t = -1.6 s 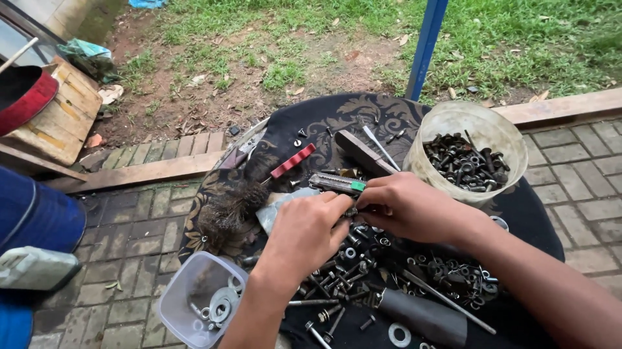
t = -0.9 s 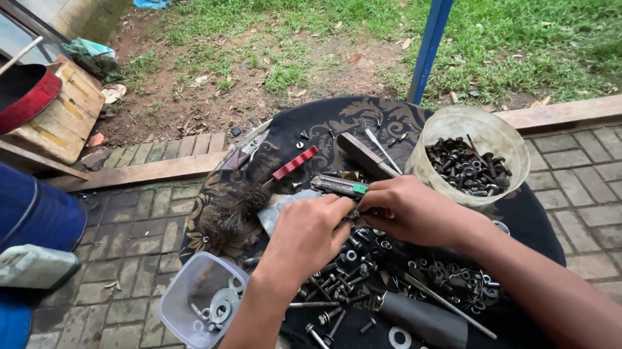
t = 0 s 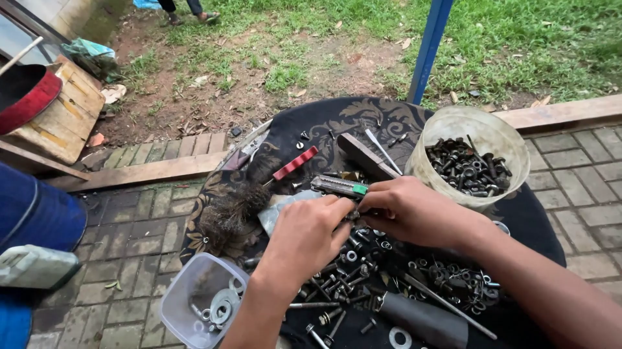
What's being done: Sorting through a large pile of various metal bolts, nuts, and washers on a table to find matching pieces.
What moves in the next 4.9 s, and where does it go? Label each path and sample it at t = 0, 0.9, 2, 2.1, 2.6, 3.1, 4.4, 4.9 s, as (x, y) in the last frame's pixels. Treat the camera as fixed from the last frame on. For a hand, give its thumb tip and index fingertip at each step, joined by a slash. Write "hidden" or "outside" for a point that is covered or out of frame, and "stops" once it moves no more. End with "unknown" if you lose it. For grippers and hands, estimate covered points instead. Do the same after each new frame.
metal bolt with washers: (353, 214) (353, 215) (353, 215) (354, 215) (353, 216) (352, 215) (351, 214) (353, 197)
left hand: (352, 225)/(344, 221) (352, 225)/(344, 222) (352, 224)/(342, 222) (352, 224)/(343, 223) (352, 225)/(344, 221) (351, 224)/(348, 211) (348, 220)/(351, 208) (346, 205)/(350, 185)
right hand: (363, 220)/(369, 218) (364, 218)/(368, 219) (362, 218)/(368, 218) (363, 218)/(368, 218) (362, 219)/(370, 217) (361, 222)/(361, 214) (364, 222)/(362, 216) (368, 202)/(365, 193)

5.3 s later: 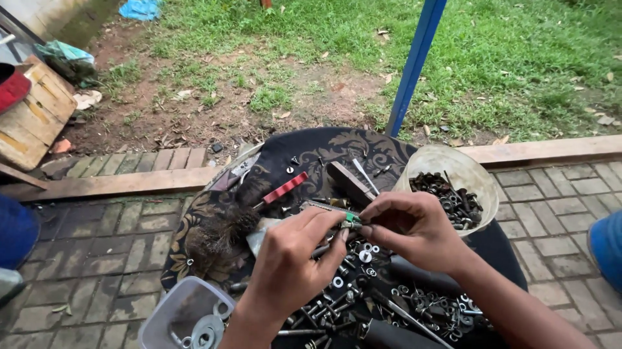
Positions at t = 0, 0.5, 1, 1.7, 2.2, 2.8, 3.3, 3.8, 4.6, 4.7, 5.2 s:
metal bolt with washers: (349, 224) (356, 234) (359, 240) (361, 239) (360, 238) (361, 244) (361, 244) (361, 240) (359, 245) stops
left hand: (342, 233)/(345, 215) (347, 242)/(353, 229) (353, 245)/(356, 232) (357, 248)/(355, 241) (356, 247)/(350, 248) (356, 249)/(350, 246) (356, 248)/(348, 249) (356, 245)/(345, 253) (354, 248)/(350, 245) (351, 250)/(348, 249) (353, 250)/(347, 250)
right hand: (361, 232)/(360, 224) (362, 244)/(361, 232) (363, 246)/(370, 244) (364, 243)/(372, 243) (365, 239)/(375, 240) (366, 249)/(374, 249) (362, 250)/(373, 248) (363, 244)/(373, 244) (364, 250)/(372, 249) (363, 255)/(371, 254) (366, 257)/(371, 254)

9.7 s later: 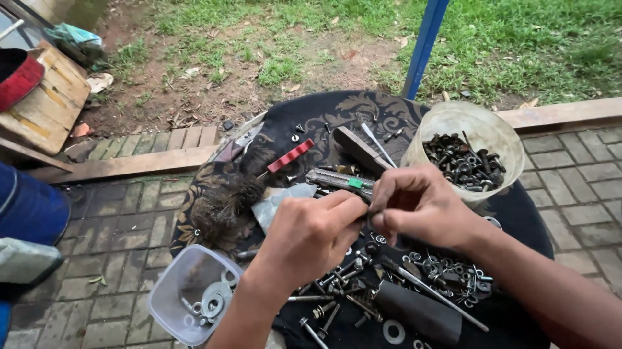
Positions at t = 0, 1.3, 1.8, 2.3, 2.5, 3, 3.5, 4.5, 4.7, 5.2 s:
left hand: (354, 217)/(353, 223) (362, 214)/(344, 226) (365, 215)/(346, 227) (360, 211)/(346, 228) (359, 213)/(349, 226) (358, 213)/(345, 230) (367, 219)/(353, 226) (363, 220)/(367, 209) (368, 222)/(367, 207) (363, 231)/(367, 220)
right hand: (375, 219)/(377, 216) (377, 220)/(387, 216) (379, 219)/(391, 214) (375, 227)/(384, 221) (373, 228)/(387, 220) (382, 219)/(394, 211) (374, 222)/(381, 222) (375, 191)/(381, 191) (379, 185)/(388, 185) (379, 201)/(381, 195)

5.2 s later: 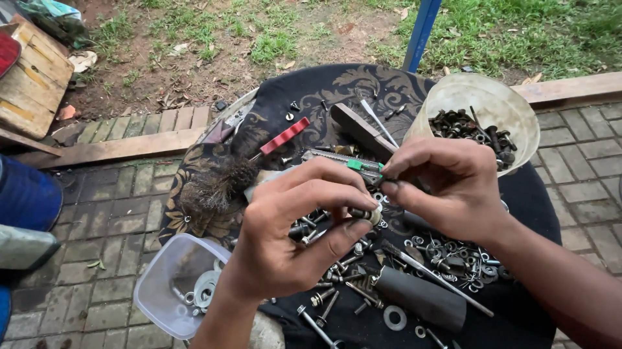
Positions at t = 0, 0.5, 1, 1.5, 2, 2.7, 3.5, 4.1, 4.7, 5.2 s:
metal bolt with washers: (367, 213) (377, 211) (352, 200) (384, 217) (372, 226) (368, 228) (374, 230) (374, 226) (369, 220) (378, 232)
small dark washer: (382, 178) (393, 215) (401, 154) (397, 211) (390, 222) (387, 221) (397, 222) (394, 217) (381, 212) (390, 221)
left hand: (368, 221)/(373, 209) (376, 222)/(373, 210) (364, 204)/(357, 194) (377, 228)/(387, 217) (365, 230)/(372, 220) (374, 234)/(382, 209) (362, 237)/(359, 248) (357, 236)/(354, 257) (357, 239)/(347, 247) (366, 263)/(366, 250)
right hand: (383, 185)/(386, 178) (392, 226)/(400, 210) (399, 161)/(403, 159) (393, 225)/(404, 205) (385, 228)/(387, 215) (384, 231)/(402, 215) (392, 233)/(412, 215) (388, 230)/(408, 219) (379, 217)/(400, 208) (393, 230)/(389, 215)

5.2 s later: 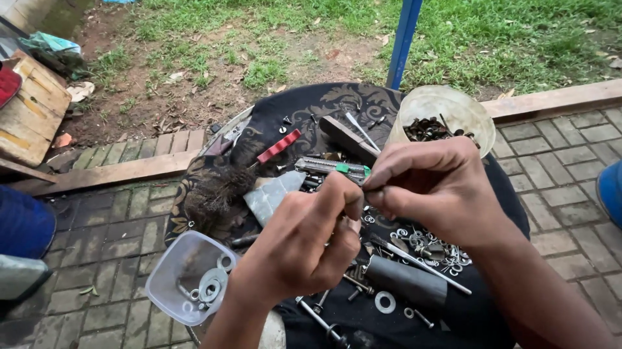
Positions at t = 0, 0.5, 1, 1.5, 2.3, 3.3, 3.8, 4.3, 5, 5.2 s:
metal bolt with washers: (358, 202) (353, 196) (362, 191) (365, 191) (368, 201) (372, 213) (372, 217) (371, 217) (358, 227) (351, 222)
small dark washer: (366, 192) (362, 193) (369, 189) (371, 191) (374, 200) (381, 212) (380, 216) (379, 205) (366, 194) hidden
left hand: (350, 227)/(349, 216) (344, 196)/(346, 193) (353, 196)/(354, 193) (355, 196)/(351, 195) (357, 201)/(352, 202) (361, 216)/(365, 208) (364, 222)/(363, 220) (357, 223)/(367, 215) (362, 232)/(364, 225) (355, 232)/(355, 222)
right hand: (370, 200)/(365, 186) (363, 205)/(367, 191) (367, 192)/(382, 188) (369, 195)/(384, 191) (370, 202)/(387, 202) (382, 220)/(394, 205) (377, 220)/(394, 215) (378, 206)/(398, 205) (375, 189)/(371, 198) (375, 210)/(370, 217)

